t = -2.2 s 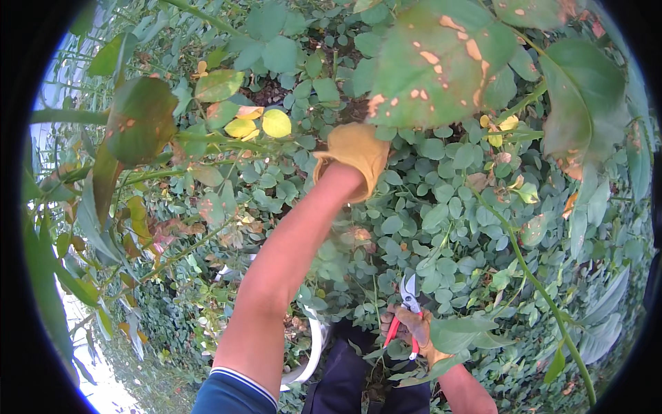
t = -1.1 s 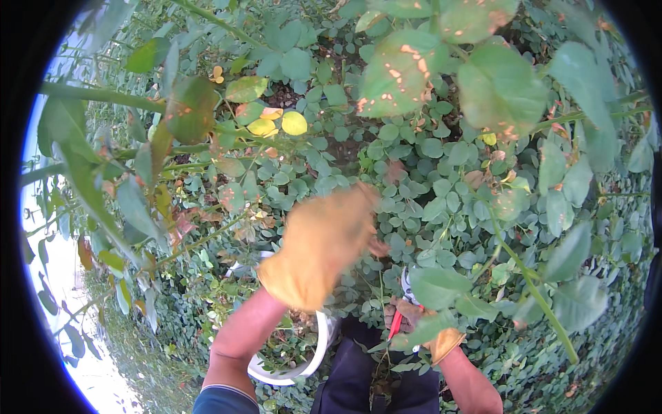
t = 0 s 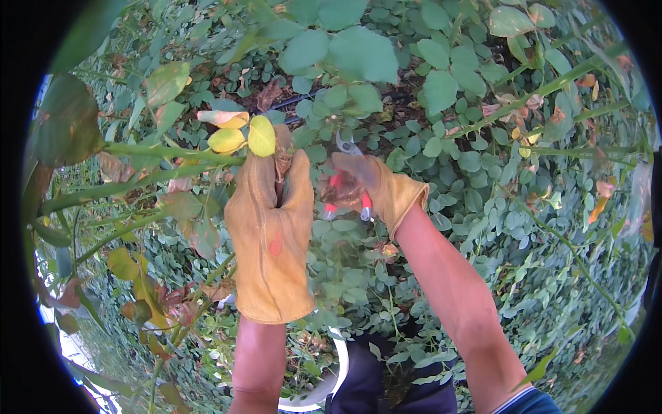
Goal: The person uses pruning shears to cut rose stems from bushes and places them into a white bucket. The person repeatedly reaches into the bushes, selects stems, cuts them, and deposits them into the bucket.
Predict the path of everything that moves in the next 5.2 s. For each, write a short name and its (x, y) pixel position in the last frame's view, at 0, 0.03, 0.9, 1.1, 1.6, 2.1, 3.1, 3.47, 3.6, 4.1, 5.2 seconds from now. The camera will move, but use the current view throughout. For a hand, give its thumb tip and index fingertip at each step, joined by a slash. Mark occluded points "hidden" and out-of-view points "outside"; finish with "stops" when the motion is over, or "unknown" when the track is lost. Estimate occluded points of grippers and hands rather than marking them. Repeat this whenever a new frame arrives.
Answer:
red-handled pruning shears: (349, 171) (348, 169) (347, 165) (340, 143) (354, 182) (372, 268) (414, 299) (422, 310) (423, 308) (421, 313) (409, 345)
bunch of dry brown leaves: (282, 157) (284, 157) (338, 154) (399, 148) (390, 179) (382, 206) (273, 370) hidden hidden hidden hidden
left hand: (299, 161)/(277, 133) (300, 161)/(279, 134) (357, 186)/(338, 166) (386, 180)/(383, 158) (334, 126)/(324, 121) (387, 221)/(380, 204) (247, 365)/(258, 360) (238, 383)/(240, 373) (226, 386)/(230, 376) (260, 369)/(267, 375) (399, 366)/(386, 356)
right hand: (333, 155)/(328, 166) (333, 154)/(327, 164) (338, 149)/(328, 159) (336, 147)/(326, 157) (331, 154)/(321, 162) (348, 256)/(349, 260) (402, 308)/(397, 313) (408, 319)/(402, 320) (409, 316)/(404, 317) (405, 324)/(403, 327) (391, 357)/(380, 344)

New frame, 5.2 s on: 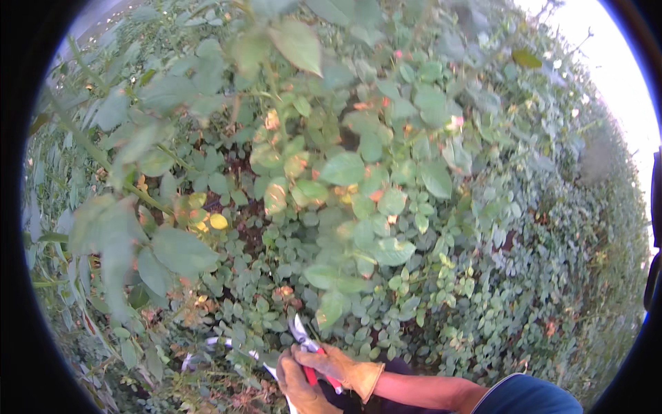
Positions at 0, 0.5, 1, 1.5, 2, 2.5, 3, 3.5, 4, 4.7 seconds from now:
red-handled pruning shears: (310, 350) (374, 342) (377, 315) (331, 262) (338, 257) (347, 277) (366, 282) (378, 285) (345, 237) (346, 232)
long rose stem with bud: hidden hidden (291, 139) (291, 139) (291, 139) (325, 144) (347, 266) (331, 240) (328, 238) (325, 273)
left hand: (296, 357)/(293, 358) (330, 278)/(317, 274) (295, 275)/(292, 271) (291, 279)/(300, 272) (310, 295)/(322, 292) (322, 177)/(310, 171) (351, 235)/(345, 243) (340, 255)/(337, 257) (329, 258)/(332, 258) (347, 291)/(344, 290)
right hand: (295, 356)/(290, 354) (364, 343)/(355, 342) (373, 316)/(357, 319) (334, 249)/(321, 255) (334, 264)/(341, 262) (337, 276)/(339, 284) (357, 286)/(358, 291) (368, 291)/(371, 292) (340, 224)/(328, 235) (337, 237)/(332, 235)

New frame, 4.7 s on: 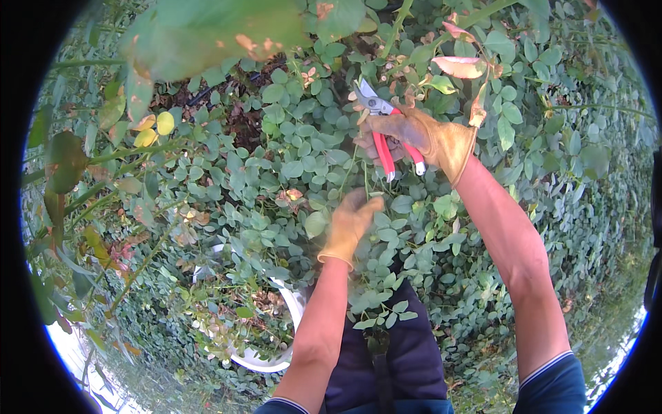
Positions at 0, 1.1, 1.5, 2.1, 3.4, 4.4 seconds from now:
red-handled pruning shears: (384, 118) (386, 127) (386, 133) (393, 153) (461, 162) (507, 199)
long rose stem with bud: (349, 171) (339, 177) (348, 175) (356, 127) (350, 138) (355, 175)
left hand: (376, 197)/(372, 193) (283, 259)/(300, 252) (285, 239)/(292, 240) (364, 150)/(364, 160) (353, 181)/(357, 167) (283, 243)/(285, 239)
right hand: (368, 126)/(362, 121) (372, 132)/(362, 130) (368, 134)/(368, 126) (381, 162)/(384, 166) (456, 147)/(456, 151) (500, 191)/(494, 188)

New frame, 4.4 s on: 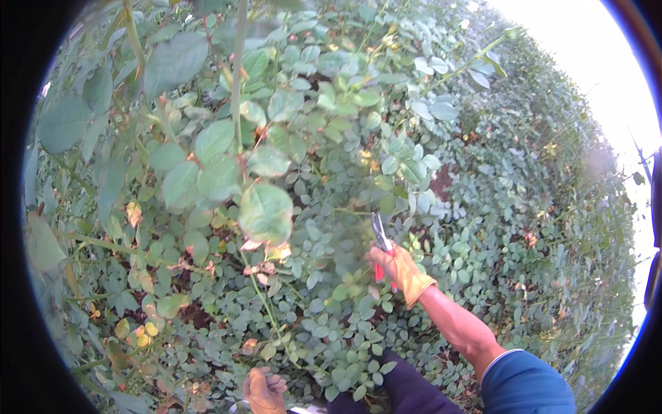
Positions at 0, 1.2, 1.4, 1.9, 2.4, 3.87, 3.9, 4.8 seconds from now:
red-handled pruning shears: (383, 248) (352, 243) (343, 225) (306, 193) (303, 182) (354, 230) (354, 230) (304, 209)
rose stem with yellowish leaves: hidden hidden hidden (236, 146) (248, 177) (294, 280) (288, 282) (252, 338)
left hand: (261, 372)/(262, 371) (312, 132)/(304, 143) (297, 118)/(287, 131) (283, 134)/(269, 148) (283, 155)/(272, 167) (307, 259)/(295, 266) (304, 259)/(294, 269) (258, 322)/(269, 329)
right hand: (370, 250)/(371, 248) (342, 242)/(336, 254) (332, 224)/(328, 236) (297, 184)/(292, 192) (296, 176)/(289, 184) (349, 227)/(338, 232) (348, 230)/(337, 234) (301, 219)/(304, 220)

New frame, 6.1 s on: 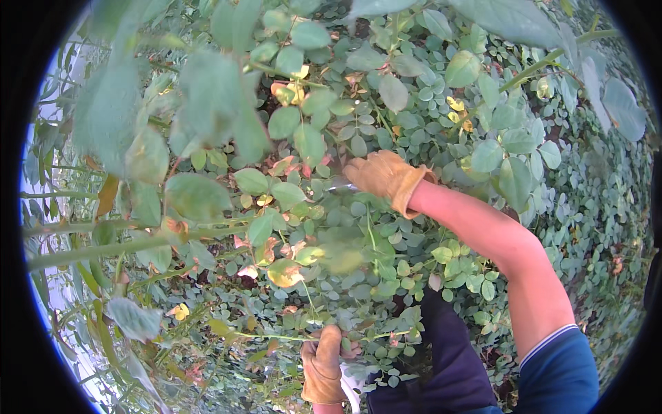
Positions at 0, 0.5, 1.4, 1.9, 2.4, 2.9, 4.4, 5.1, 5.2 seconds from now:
red-handled pruning shears: (346, 186) (355, 206) (376, 252) (371, 246) (319, 268) (328, 304) (406, 297) (436, 328) (440, 327)
rose stem with yellowish leaves: (308, 339) (317, 334) (295, 354) (299, 367) (313, 378) (309, 379) (306, 386) (318, 402) (317, 402)
left hand: (330, 327)/(344, 333) (345, 323)/(355, 328) (308, 345)/(322, 347) (315, 362)/(330, 361) (323, 369)/(340, 371) (314, 369)/(327, 371) (314, 377)/(317, 375) (306, 407)/(312, 402) (322, 402)/(326, 402)
right hand: (361, 179)/(358, 173) (401, 199)/(401, 196) (396, 259)/(374, 240) (379, 254)/(378, 246) (328, 277)/(330, 267) (337, 307)/(334, 293) (409, 281)/(398, 284) (432, 326)/(427, 327) (435, 328)/(431, 328)

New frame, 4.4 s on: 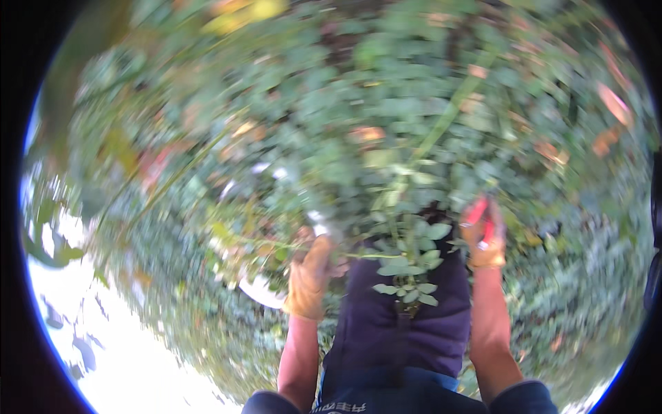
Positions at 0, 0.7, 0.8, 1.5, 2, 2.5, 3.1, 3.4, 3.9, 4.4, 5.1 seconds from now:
red-handled pruning shears: (482, 217) (476, 266) (477, 267) (474, 286) (479, 273) (543, 295) (560, 326) (569, 313) (593, 297) (604, 294) (609, 278)
white bucket of clippings: (271, 238) (271, 238) (271, 238) (277, 225) (276, 239) (304, 298) (359, 260) (360, 270) (406, 317) (441, 280) (460, 291)
rose stem with yellowish leaves: (305, 249) (270, 262) (263, 260) hidden hidden hidden hidden hidden hidden hidden hidden
left hand: (327, 244)/(327, 240) (253, 263)/(261, 258) (270, 263)/(273, 263) (338, 229)/(345, 236) (346, 223)/(355, 228) (355, 279)/(365, 277) (357, 304)/(365, 297) (376, 315)/(379, 312) (422, 346)/(422, 341) (441, 310)/(443, 305) (448, 311)/(452, 304)
right hand: (498, 206)/(486, 201) (478, 262)/(464, 258) (475, 265)/(463, 261) (472, 279)/(460, 278) (475, 268)/(462, 266) (538, 300)/(525, 299) (555, 340)/(540, 324) (564, 327)/(550, 307) (591, 304)/(578, 298) (603, 300)/(588, 296) (608, 286)/(596, 281)

